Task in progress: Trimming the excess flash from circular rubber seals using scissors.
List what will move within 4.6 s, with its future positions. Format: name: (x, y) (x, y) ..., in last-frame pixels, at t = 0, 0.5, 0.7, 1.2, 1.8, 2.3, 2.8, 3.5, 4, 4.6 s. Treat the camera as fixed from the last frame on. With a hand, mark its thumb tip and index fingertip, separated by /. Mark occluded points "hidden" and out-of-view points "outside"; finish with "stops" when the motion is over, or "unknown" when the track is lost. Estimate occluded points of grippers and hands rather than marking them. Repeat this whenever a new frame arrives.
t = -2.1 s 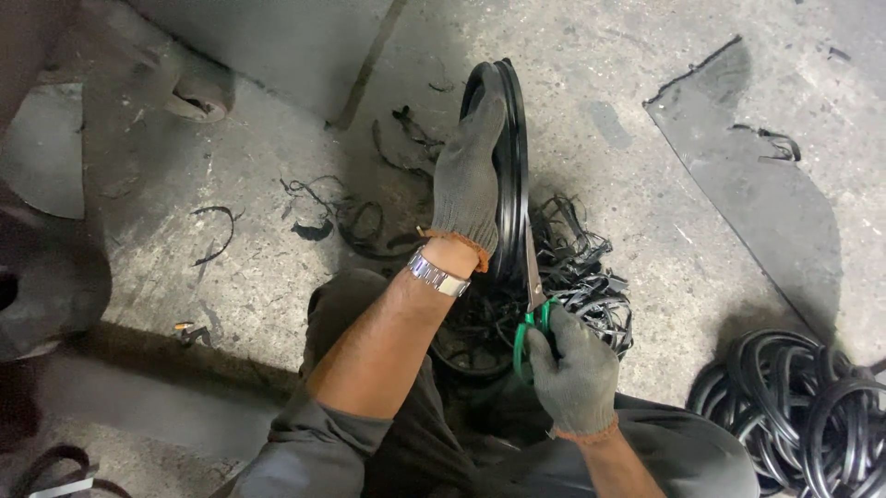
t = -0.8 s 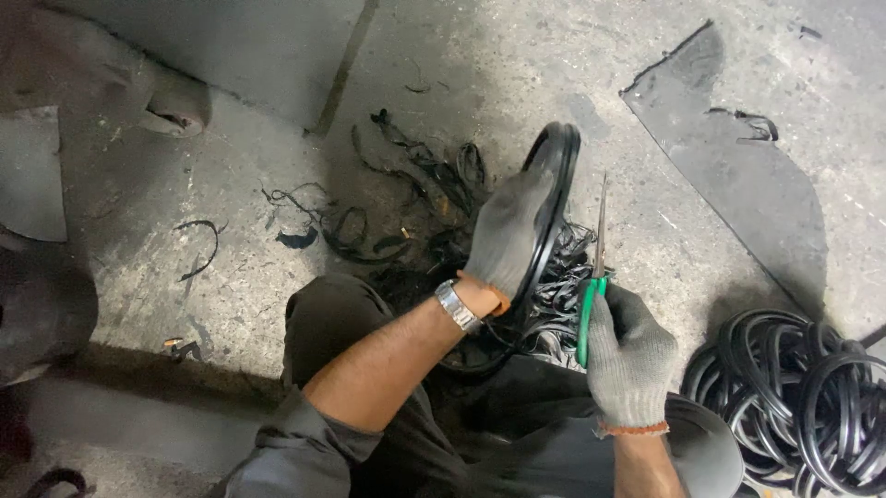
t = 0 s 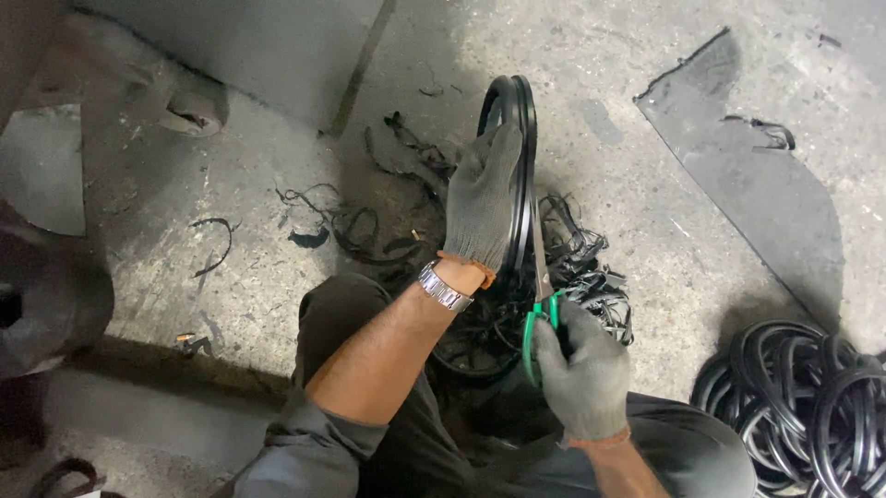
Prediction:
green-handled scissors: (543, 297) (553, 291) (563, 290) (599, 284) (608, 282) (548, 292) (540, 293) (555, 293) (589, 282) (626, 281)
black circular rubber seal: (504, 187) (509, 185) (526, 193) (551, 208) (548, 243) (489, 175) (498, 185) (524, 197) (549, 215) (559, 251)
left hand: (515, 146)/(519, 125) (537, 156)/(542, 155) (555, 174)/(546, 168) (589, 219)/(580, 191) (557, 183)/(568, 187) (513, 146)/(521, 139) (512, 139)/(529, 144) (549, 176)/(548, 179) (583, 207)/(583, 206) (565, 199)/(577, 202)
right hand: (539, 323)/(552, 304) (542, 317)/(560, 299) (552, 316)/(569, 301) (591, 308)/(599, 300) (608, 305)/(610, 298) (547, 320)/(556, 306) (532, 318)/(549, 302) (546, 318)/(562, 304) (583, 304)/(591, 295) (626, 298)/(616, 295)

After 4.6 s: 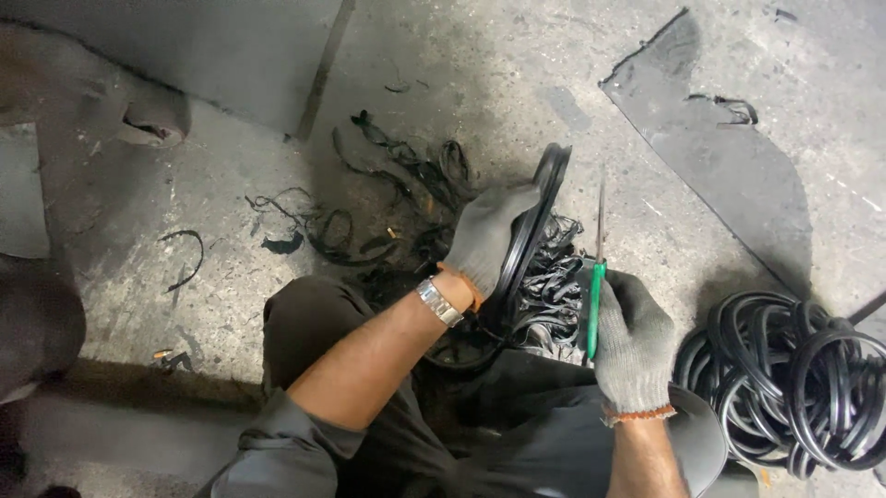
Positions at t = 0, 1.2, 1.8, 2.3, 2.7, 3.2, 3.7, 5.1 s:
green-handled scissors: (598, 264) (531, 273) (580, 250) (581, 257) (532, 280) (513, 285) (531, 272) (511, 286)
black circular rubber seal: (530, 241) (490, 189) (521, 217) (522, 239) (471, 196) (470, 188) (489, 191) (463, 184)
left hand: (531, 189)/(544, 191) (508, 166)/(512, 169) (548, 216)/(544, 217) (528, 192)/(536, 196) (490, 153)/(504, 165) (477, 144)/(491, 179) (511, 171)/(503, 157) (475, 142)/(481, 153)
right hand: (598, 282)/(591, 280) (524, 294)/(538, 282) (574, 266)/(581, 267) (580, 277)/(590, 273) (538, 303)/(537, 300) (505, 311)/(520, 298) (523, 293)/(539, 282) (503, 312)/(523, 292)

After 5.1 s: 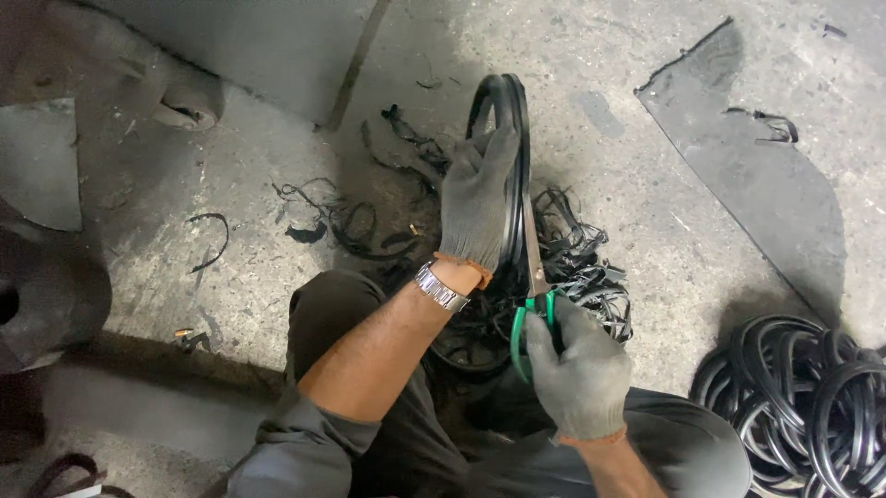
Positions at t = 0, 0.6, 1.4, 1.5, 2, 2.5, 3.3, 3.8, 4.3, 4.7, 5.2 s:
green-handled scissors: (537, 290) (543, 283) (585, 276) (575, 278) (526, 294) (524, 291) (590, 273) (592, 275) (523, 292) (523, 287) (566, 268)
black circular rubber seal: (496, 183) (507, 174) (539, 224) (534, 220) (483, 177) (482, 171) (549, 208) (540, 230) (477, 172) (492, 179) (529, 211)
left hand: (513, 140)/(517, 152) (522, 152)/(526, 157) (551, 173)/(565, 178) (544, 175)/(549, 172) (492, 126)/(501, 125) (488, 118)/(499, 114) (578, 207)/(571, 190) (546, 167)/(558, 171) (493, 122)/(500, 144) (495, 125)/(503, 134) (557, 185)/(551, 193)
right hand: (528, 316)/(549, 297) (530, 308)/(551, 297) (588, 294)/(588, 290) (574, 295)/(578, 291) (520, 316)/(534, 302) (514, 317)/(534, 301) (579, 294)/(594, 284) (593, 292)/(599, 288) (519, 316)/(531, 304) (511, 308)/(528, 301) (559, 289)/(570, 278)

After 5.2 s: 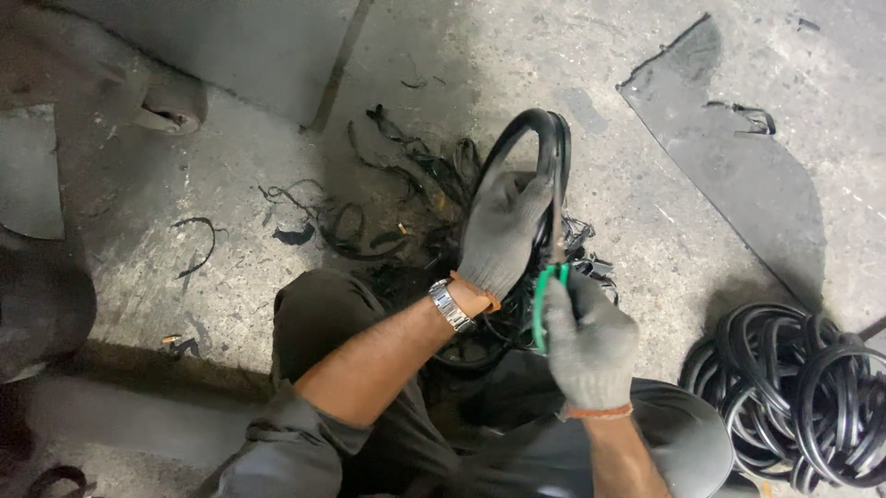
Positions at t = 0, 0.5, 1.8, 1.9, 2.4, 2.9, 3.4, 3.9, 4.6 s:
green-handled scissors: (555, 263) (544, 276) (541, 267) (548, 263) (607, 242) (607, 254) (539, 275) (512, 284) (581, 256)
black circular rubber seal: (518, 208) (516, 218) (500, 192) (507, 193) (539, 210) (526, 243) (495, 181) (478, 185) (532, 204)
left hand: (543, 182)/(539, 189) (518, 162)/(526, 154) (527, 169)/(523, 169) (534, 174)/(530, 172) (550, 210)/(542, 189) (537, 177)/(546, 182) (500, 148)/(499, 144) (471, 123)/(485, 111) (552, 192)/(550, 177)
right hand: (549, 284)/(560, 273) (547, 298)/(554, 289) (534, 287)/(544, 280) (543, 282)/(553, 279) (601, 262)/(584, 274) (610, 267)/(594, 275) (542, 297)/(545, 290) (501, 309)/(523, 300) (580, 277)/(584, 276)

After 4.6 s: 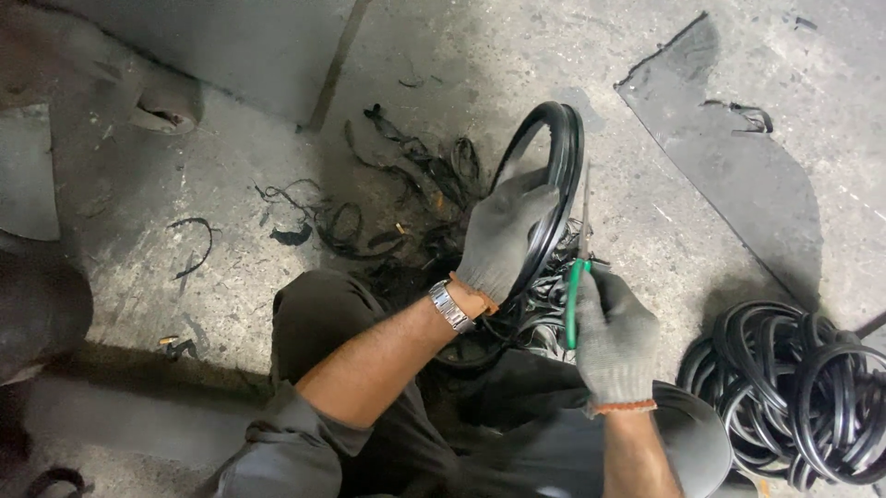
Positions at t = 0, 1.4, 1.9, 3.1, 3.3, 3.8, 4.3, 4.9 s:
green-handled scissors: (581, 257) (528, 279) (540, 270) (523, 287) (532, 281) (597, 267) (598, 269) (535, 279)
black circular rubber seal: (533, 205) (494, 177) (506, 188) (477, 181) (486, 180) (554, 199) (531, 247) (486, 192)
left hand: (553, 194)/(551, 179) (509, 142)/(512, 141) (525, 160)/(531, 156) (492, 131)/(502, 131) (510, 145)/(521, 152) (571, 233)/(567, 216) (541, 183)/(544, 184) (499, 152)/(502, 139)
right hand: (580, 278)/(585, 278) (516, 302)/(536, 299) (530, 291)/(545, 279) (519, 312)/(527, 301) (525, 308)/(537, 296) (589, 290)/(601, 282) (596, 286)/(603, 285) (535, 301)/(547, 290)

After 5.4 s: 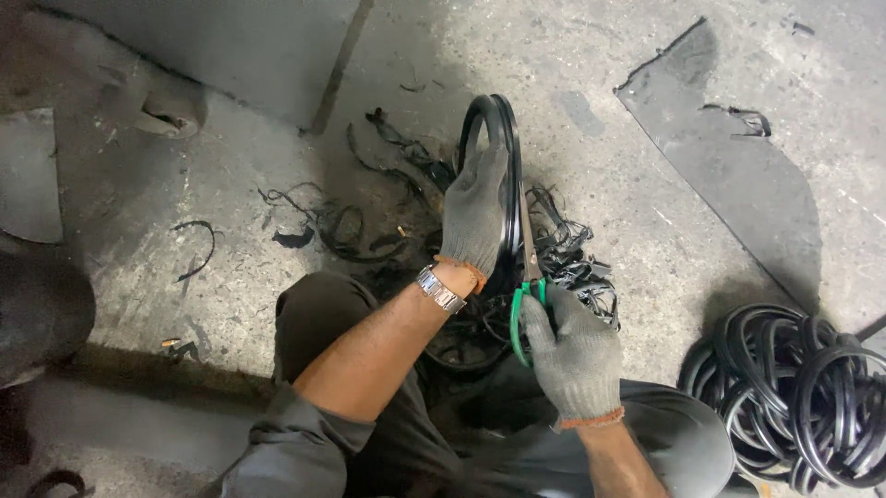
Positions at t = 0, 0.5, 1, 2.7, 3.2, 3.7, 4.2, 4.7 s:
green-handled scissors: (532, 278) (645, 242) (656, 260) hidden hidden (424, 378) (424, 378) hidden
black circular rubber seal: (489, 196) (549, 188) (544, 155) (618, 196) (596, 195) (645, 309) (562, 250) (481, 187)
left hand: (498, 153)/(514, 153) (571, 202)/(562, 200) (529, 158)/(510, 107) (536, 204)/(528, 194) (510, 181)/(514, 215) (505, 248)/(521, 198) (426, 163)/(443, 224) (514, 177)/(530, 182)
right hand: (526, 299)/(537, 288) (611, 254)/(618, 257) (590, 257)/(601, 265) unknown

